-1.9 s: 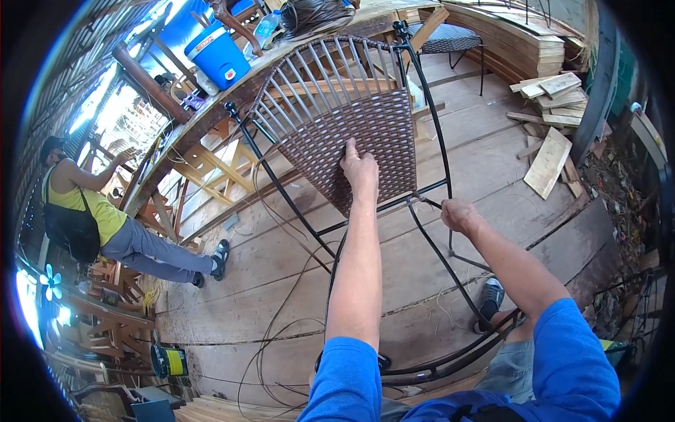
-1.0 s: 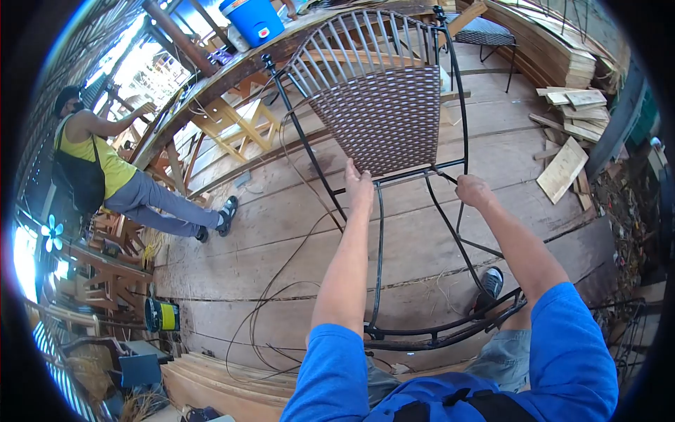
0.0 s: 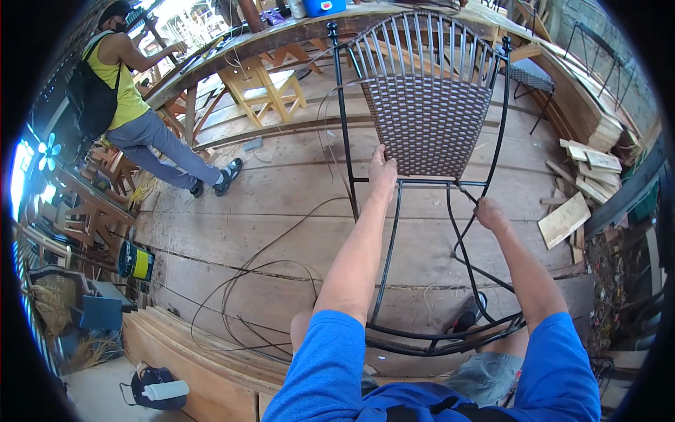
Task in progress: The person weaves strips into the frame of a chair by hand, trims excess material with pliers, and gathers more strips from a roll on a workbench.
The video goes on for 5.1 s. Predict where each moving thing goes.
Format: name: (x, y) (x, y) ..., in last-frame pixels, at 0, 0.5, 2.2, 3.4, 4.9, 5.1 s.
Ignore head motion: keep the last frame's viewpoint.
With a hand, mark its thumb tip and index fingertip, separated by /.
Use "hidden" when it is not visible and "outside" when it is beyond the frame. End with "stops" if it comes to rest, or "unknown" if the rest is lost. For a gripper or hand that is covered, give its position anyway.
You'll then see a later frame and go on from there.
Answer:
black metal chair with brown woven backrest: (424, 165) (427, 164) (455, 167) (593, 291) (542, 349) (567, 335)
left hand: (393, 161)/(382, 144) (394, 151)/(382, 135) (367, 15)/(361, 26) unknown
right hand: (475, 209)/(479, 210) (475, 209)/(480, 211) (492, 228)/(487, 228) (532, 376)/(527, 382) unknown

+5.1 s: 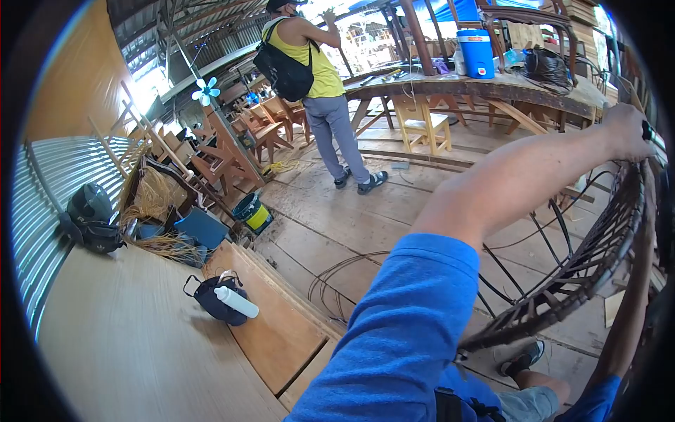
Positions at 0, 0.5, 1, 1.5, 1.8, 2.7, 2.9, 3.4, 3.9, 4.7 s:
black metal chair with brown woven backrest: (591, 253) (526, 246) (514, 219) (537, 225) (538, 220) (554, 226) (554, 221) (548, 210) (572, 207) (548, 214)
long brown weaving strip: (337, 280) (337, 280) (337, 280) (337, 280) (337, 280) (651, 229) (649, 207) (640, 197) (640, 201) (639, 184)
left hand: (647, 152)/(635, 137) (403, 175)/(420, 185) (440, 231)/(445, 243) (442, 233)/(446, 246) (443, 227)/(445, 246) (597, 175)/(603, 163) (596, 177)/(604, 162) (597, 174)/(599, 152) (603, 236)/(613, 214) (601, 148)/(602, 140)
right hand: (639, 162)/(633, 145) (629, 145)/(629, 118) (627, 121)/(624, 123) (636, 135)/(632, 136) (630, 140)/(623, 140) (617, 179)/(614, 175) (634, 191)/(629, 185) unknown

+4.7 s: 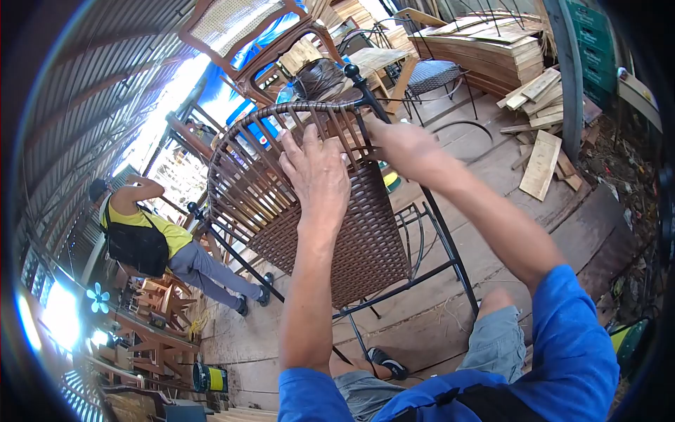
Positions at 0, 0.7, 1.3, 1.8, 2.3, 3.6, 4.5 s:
black metal chair with brown woven backrest: (348, 258) (349, 259) (349, 259) (349, 259) (349, 259) (342, 254) (333, 242)
long brown weaving strip: (411, 137) (399, 147) (401, 151) (369, 146) (327, 160) (319, 349) (319, 349)
left hand: (339, 158)/(334, 149) (325, 166)/(307, 164) (328, 154)/(321, 171) (309, 176)/(295, 183) (265, 209)/(248, 217) (253, 267)/(243, 254) (238, 249)/(248, 257)
right hand: (378, 150)/(381, 138) (453, 155)/(442, 146) (471, 154)/(459, 148) (436, 131)/(424, 128) (392, 140)/(387, 130) (384, 150)/(369, 165) (367, 154)/(363, 161)

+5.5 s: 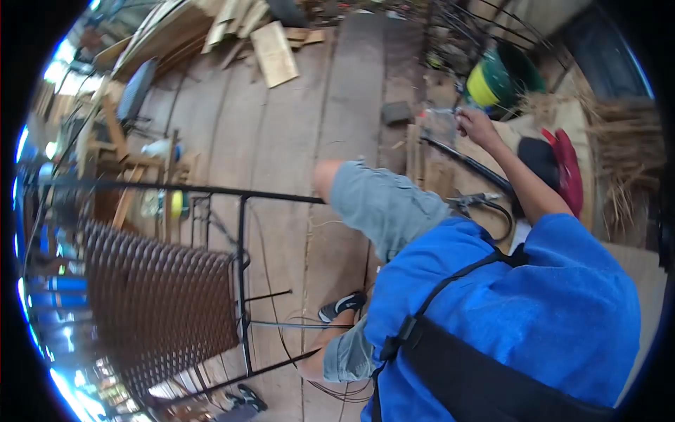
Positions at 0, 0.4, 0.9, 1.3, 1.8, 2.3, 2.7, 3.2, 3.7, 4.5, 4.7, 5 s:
metal cutting pliers with black loop handles: (480, 209) (469, 206) (437, 181) (386, 265) (180, 374) (161, 374) (168, 373) (406, 158) (473, 197) (466, 196) stops
short brown strip offcut: hidden hidden outside outside outside outside outside outside (142, 328) hidden hidden hidden
left hand: (184, 409)/(187, 401) (196, 401)/(197, 380) (199, 413)/(192, 415) (158, 410)/(144, 419) outside outside outside (97, 323)/(94, 318) (118, 368)/(111, 343) (270, 285)/(275, 280) (238, 365)/(238, 358) (170, 420)/(171, 416)
right hand: (459, 122)/(457, 122) (477, 194)/(479, 192) (443, 178)/(436, 172) (391, 264)/(373, 259) (158, 378)/(188, 378) (133, 377)/(162, 381) (153, 373)/(173, 368) (368, 146)/(376, 149) (457, 206)/(462, 187) (442, 183)/(442, 163) (362, 150)/(359, 135) (194, 171)/(193, 164)

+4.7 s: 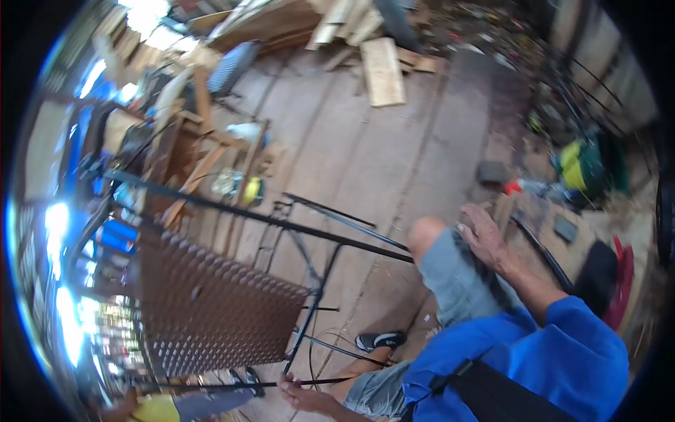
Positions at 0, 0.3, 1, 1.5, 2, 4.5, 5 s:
black metal chair with brown woven backrest: (243, 311) (243, 311) (245, 301) (246, 300) (256, 296) stops
long brown weaving strip: (322, 353) (322, 353) (322, 353) (296, 53) hidden hidden (403, 173)
left hand: (281, 383)/(280, 374) (192, 407)/(191, 400) (175, 384)/(178, 376) (176, 380)/(178, 373) (129, 370)/(123, 364) unknown
right hand: (463, 229)/(464, 212) (303, 216)/(300, 203) (243, 176)/(249, 179) (384, 14)/(376, 8) outside unknown

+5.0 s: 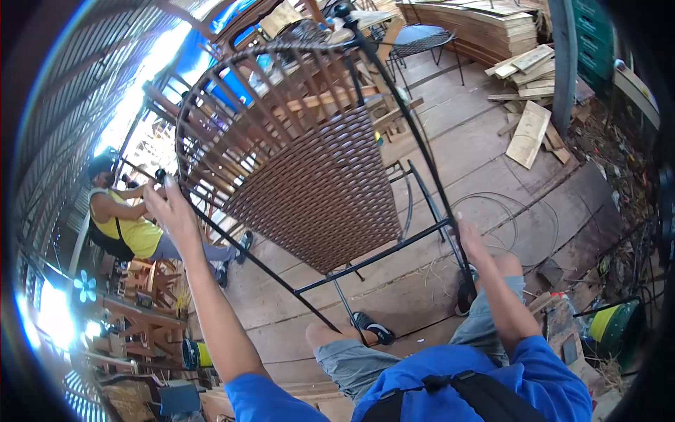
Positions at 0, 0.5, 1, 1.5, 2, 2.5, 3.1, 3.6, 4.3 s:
black metal chair with brown woven backrest: (327, 211) (330, 212) (327, 200) (314, 191) (313, 227) (308, 241) (327, 259) stops
long brown weaving strip: (496, 219) (496, 219) (496, 219) (496, 219) (496, 219) (496, 219) (515, 174) (507, 195) (507, 195)
left hand: (166, 183)/(155, 184) (210, 209)/(225, 222) (189, 199)/(199, 213) (212, 188)/(220, 198) (230, 236)/(238, 236) (268, 231)/(271, 235) (307, 250)/(305, 257) (396, 194)/(397, 205) (294, 20)/(294, 28)
right hand: (462, 213)/(456, 223) (447, 196)/(439, 217) (434, 186)/(432, 202) (387, 168)/(388, 180) (394, 206)/(399, 201) (472, 254)/(484, 235) (536, 163)/(538, 158) (549, 301)/(547, 299) (526, 85)/(530, 93)

